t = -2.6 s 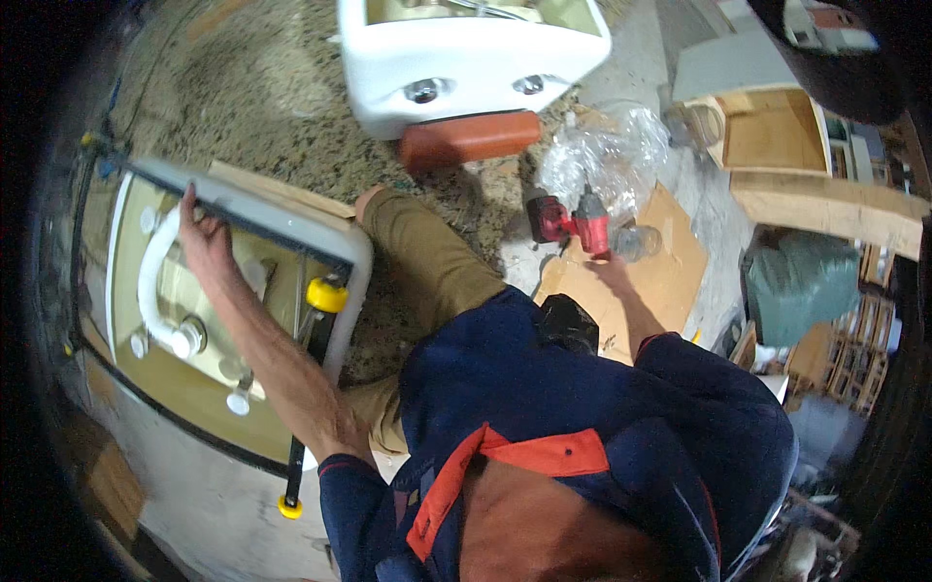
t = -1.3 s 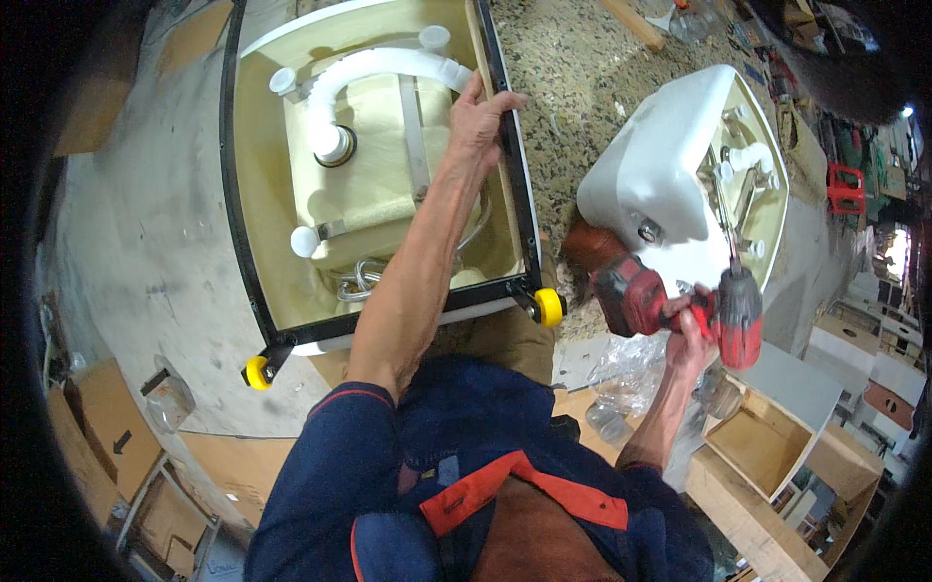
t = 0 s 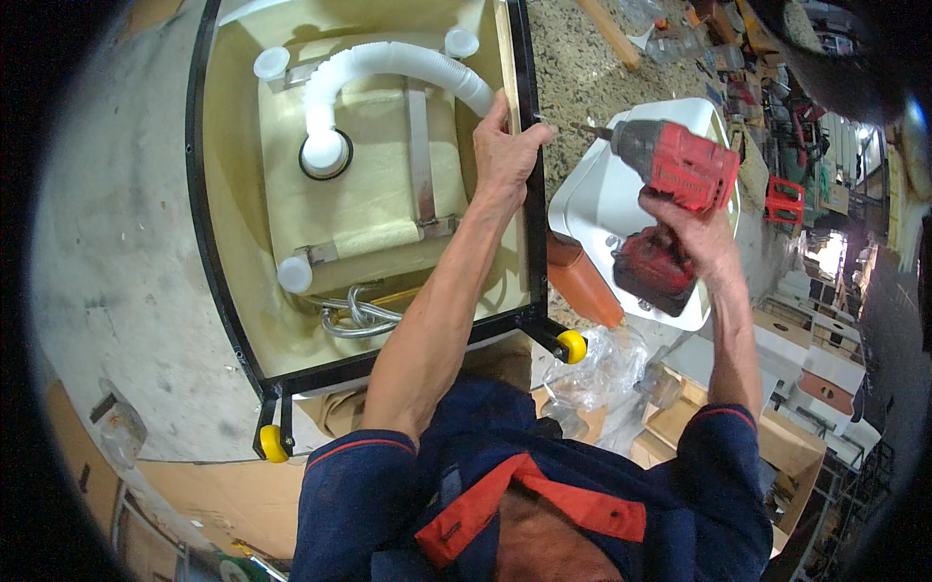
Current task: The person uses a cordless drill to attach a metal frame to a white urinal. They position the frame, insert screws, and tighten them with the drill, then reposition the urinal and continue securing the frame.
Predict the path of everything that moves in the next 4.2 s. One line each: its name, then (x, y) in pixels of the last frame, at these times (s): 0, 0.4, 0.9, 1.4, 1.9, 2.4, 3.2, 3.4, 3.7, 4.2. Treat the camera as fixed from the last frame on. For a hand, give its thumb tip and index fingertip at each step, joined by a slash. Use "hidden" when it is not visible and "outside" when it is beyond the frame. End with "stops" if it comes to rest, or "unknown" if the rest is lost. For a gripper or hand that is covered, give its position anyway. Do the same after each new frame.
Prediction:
red cordless drill: (673, 196) (681, 127) (677, 132) (677, 134) (679, 136) (678, 135) (676, 133) (677, 133) (663, 133) (662, 130)
metal screw: (580, 127) (543, 113) (543, 113) (545, 114) (544, 114) (543, 114) (542, 112) (541, 114) hidden hidden
left hand: (552, 132)/(533, 93) (551, 133)/(533, 92) (553, 134)/(534, 92) (552, 134)/(522, 93) (560, 146)/(510, 99) (553, 147)/(503, 103) (554, 145)/(508, 101) (552, 143)/(507, 101) (553, 144)/(515, 102) (552, 144)/(517, 101)
right hand: (647, 199)/(656, 189) (654, 153)/(652, 124) (650, 154)/(654, 132) (652, 162)/(651, 136) (650, 162)/(651, 135) (651, 163)/(647, 132) (650, 157)/(647, 130) (651, 160)/(649, 133) (640, 155)/(631, 120) (640, 155)/(629, 116)

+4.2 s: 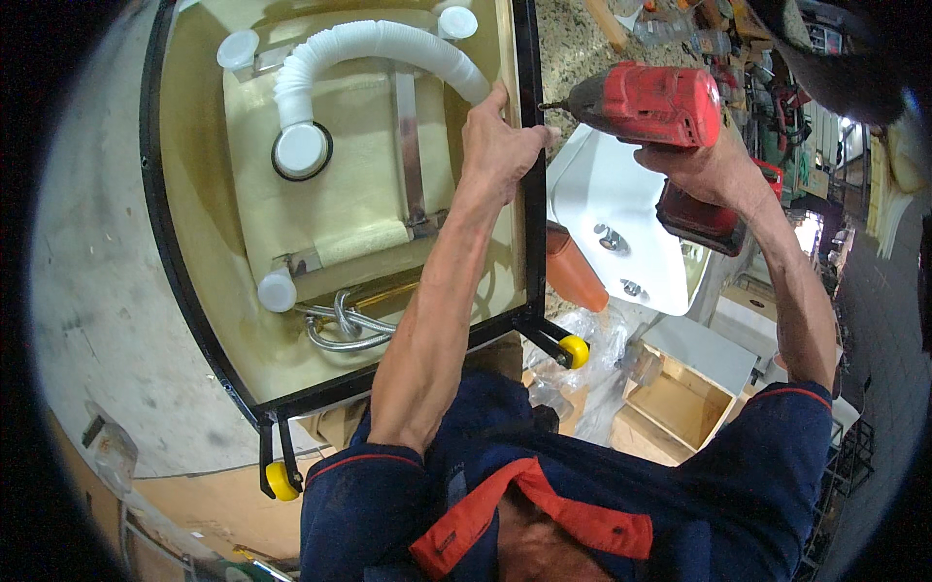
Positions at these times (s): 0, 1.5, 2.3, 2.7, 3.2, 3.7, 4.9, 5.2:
red cordless drill: (673, 131) (728, 184) (539, 406) (532, 392) (568, 382) (578, 395) (678, 309) (669, 304)
metal screw: hidden hidden hidden hidden (581, 331) (590, 371) (562, 249) (554, 249)
left hand: (549, 135)/(510, 86) (620, 99)/(619, 79) (488, 298)/(483, 296) (496, 298)/(492, 293) (585, 321)/(581, 315) (594, 364)/(586, 353) (562, 253)/(570, 238) (550, 251)/(562, 242)
right hand: (648, 155)/(638, 113) (692, 198)/(692, 180) (529, 401)/(528, 407) (522, 387)/(520, 384) (551, 384)/(556, 367) (553, 400)/(578, 376) (645, 334)/(650, 296) (636, 330)/(638, 293)

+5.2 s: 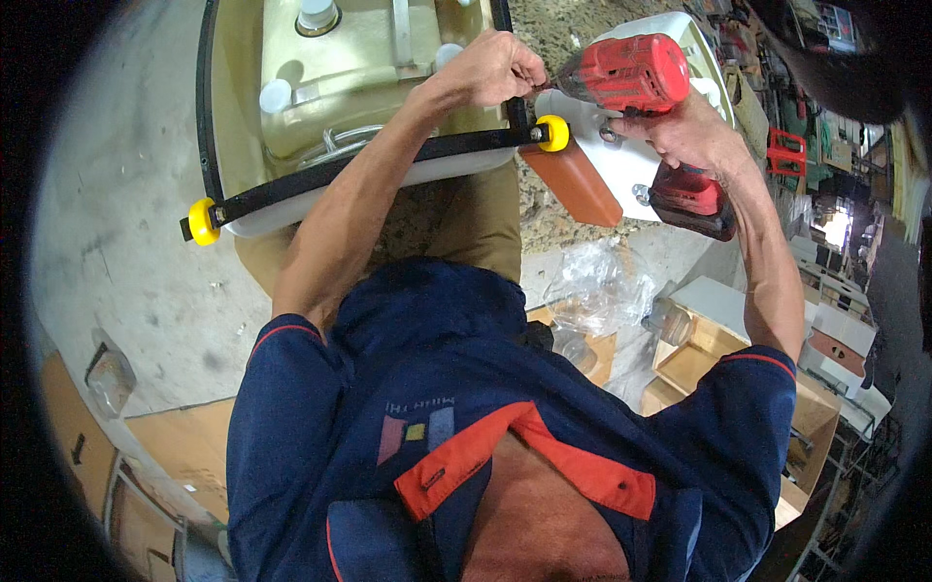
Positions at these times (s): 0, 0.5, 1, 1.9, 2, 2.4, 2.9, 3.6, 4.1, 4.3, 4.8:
red cordless drill: (650, 102) (639, 98) (641, 108) (624, 107) (623, 104) (620, 106) (622, 98) (604, 307) (557, 329) (557, 319) (564, 279)
left hand: (528, 88)/(539, 81) (521, 127)/(481, 129) (536, 137)/(497, 141) (535, 140)/(497, 145) (535, 138)/(497, 143) (533, 138)/(492, 140) (539, 96)/(538, 82) (525, 225)/(532, 215) (501, 231)/(496, 233) (507, 227)/(503, 230) (579, 215)/(574, 209)
right hand: (620, 130)/(616, 101) (609, 130)/(605, 102) (621, 135)/(604, 94) (610, 130)/(594, 101) (610, 132)/(591, 102) (609, 131)/(595, 102) (612, 124)/(605, 86) (585, 302)/(592, 290) (544, 322)/(544, 322) (543, 314)/(543, 313) (555, 278)/(552, 265)

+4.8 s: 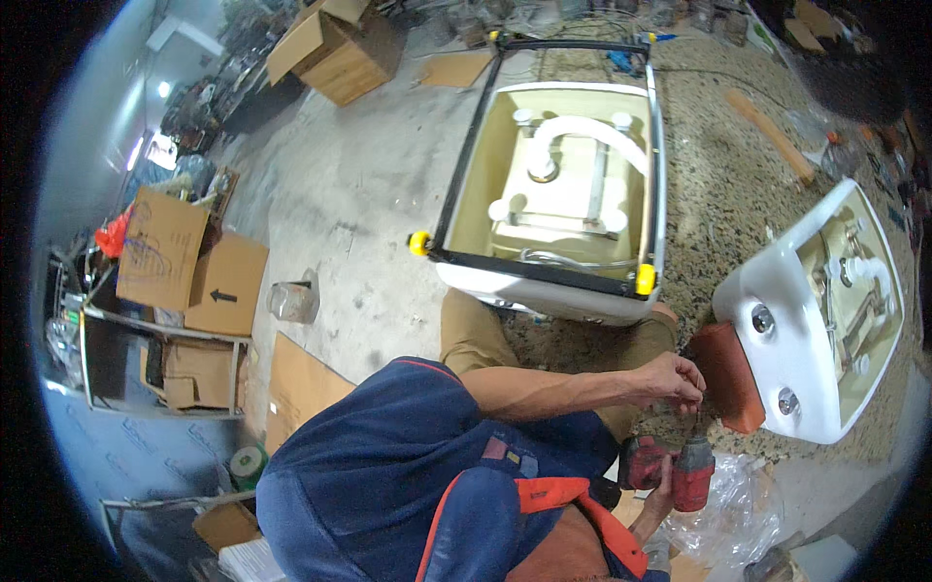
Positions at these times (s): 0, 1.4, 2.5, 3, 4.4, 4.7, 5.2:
red cordless drill: (676, 470) hidden (776, 442) (756, 102) (712, 54) stops
metal screw: (700, 402) (666, 386) hidden (691, 95) (668, 94) stops
left hand: (699, 395)/(700, 389) (671, 396)/(666, 400) (765, 334)/(768, 333) (682, 91)/(689, 93) (670, 89)/(677, 86) stops

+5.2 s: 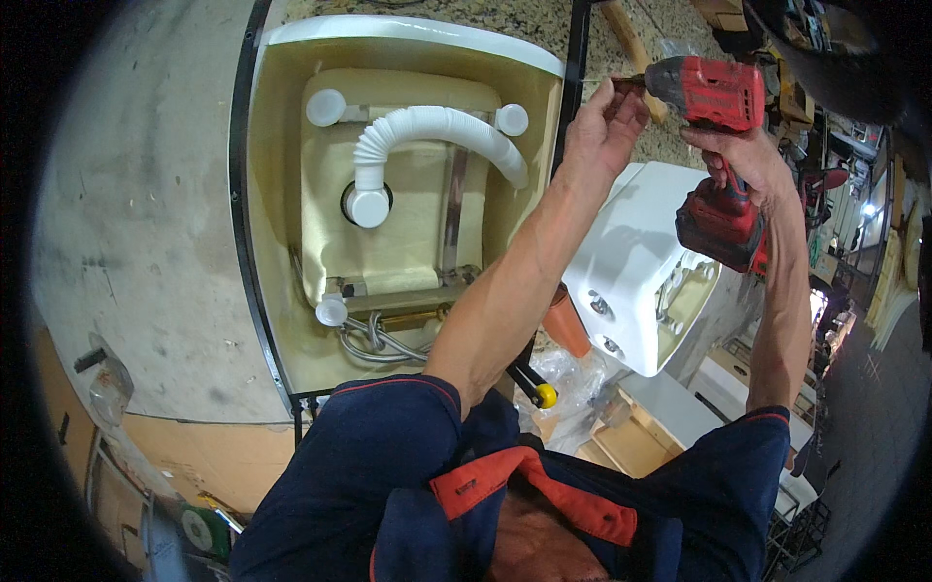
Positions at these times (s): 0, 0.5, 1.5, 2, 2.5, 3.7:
red cordless drill: (717, 131) (699, 124) (696, 119) (696, 119) (695, 121) (680, 112)
left hand: (599, 78)/(613, 78) (600, 81)/(609, 83) (587, 130)/(557, 125) stops
right hand: (686, 135)/(698, 137) (670, 129)/(684, 129) (670, 131)/(686, 136) (670, 129)/(691, 143) (670, 131)/(690, 143) (657, 129)/(675, 134)

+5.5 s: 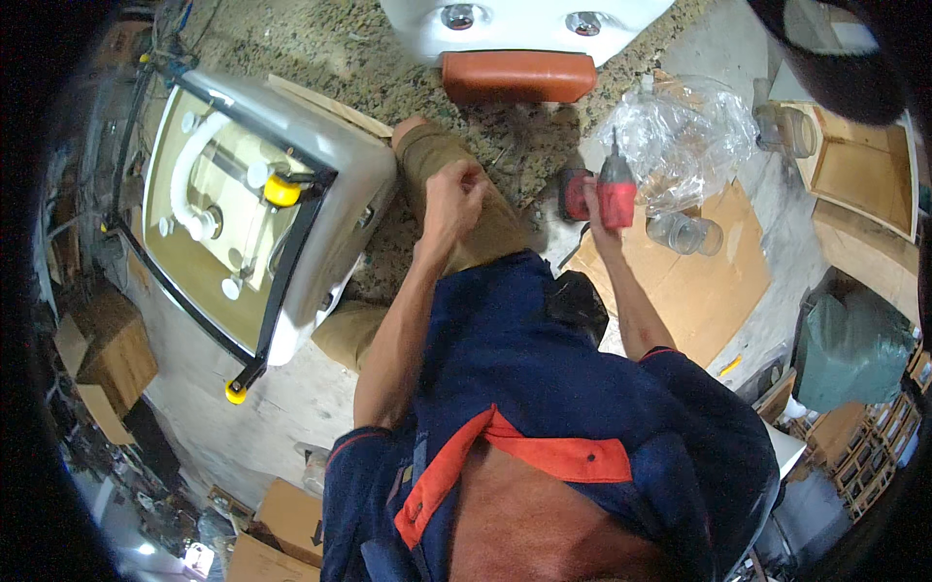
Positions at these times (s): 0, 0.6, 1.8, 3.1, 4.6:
left hand: (483, 183)/(476, 170) (439, 219)/(431, 211) (423, 273)/(417, 261) (407, 273)/(401, 267) (327, 409)/(328, 404)
right hand: (603, 188)/(600, 180) (503, 191)/(505, 190) (618, 130)/(617, 123) (602, 132)/(605, 135) (374, 106)/(378, 99)

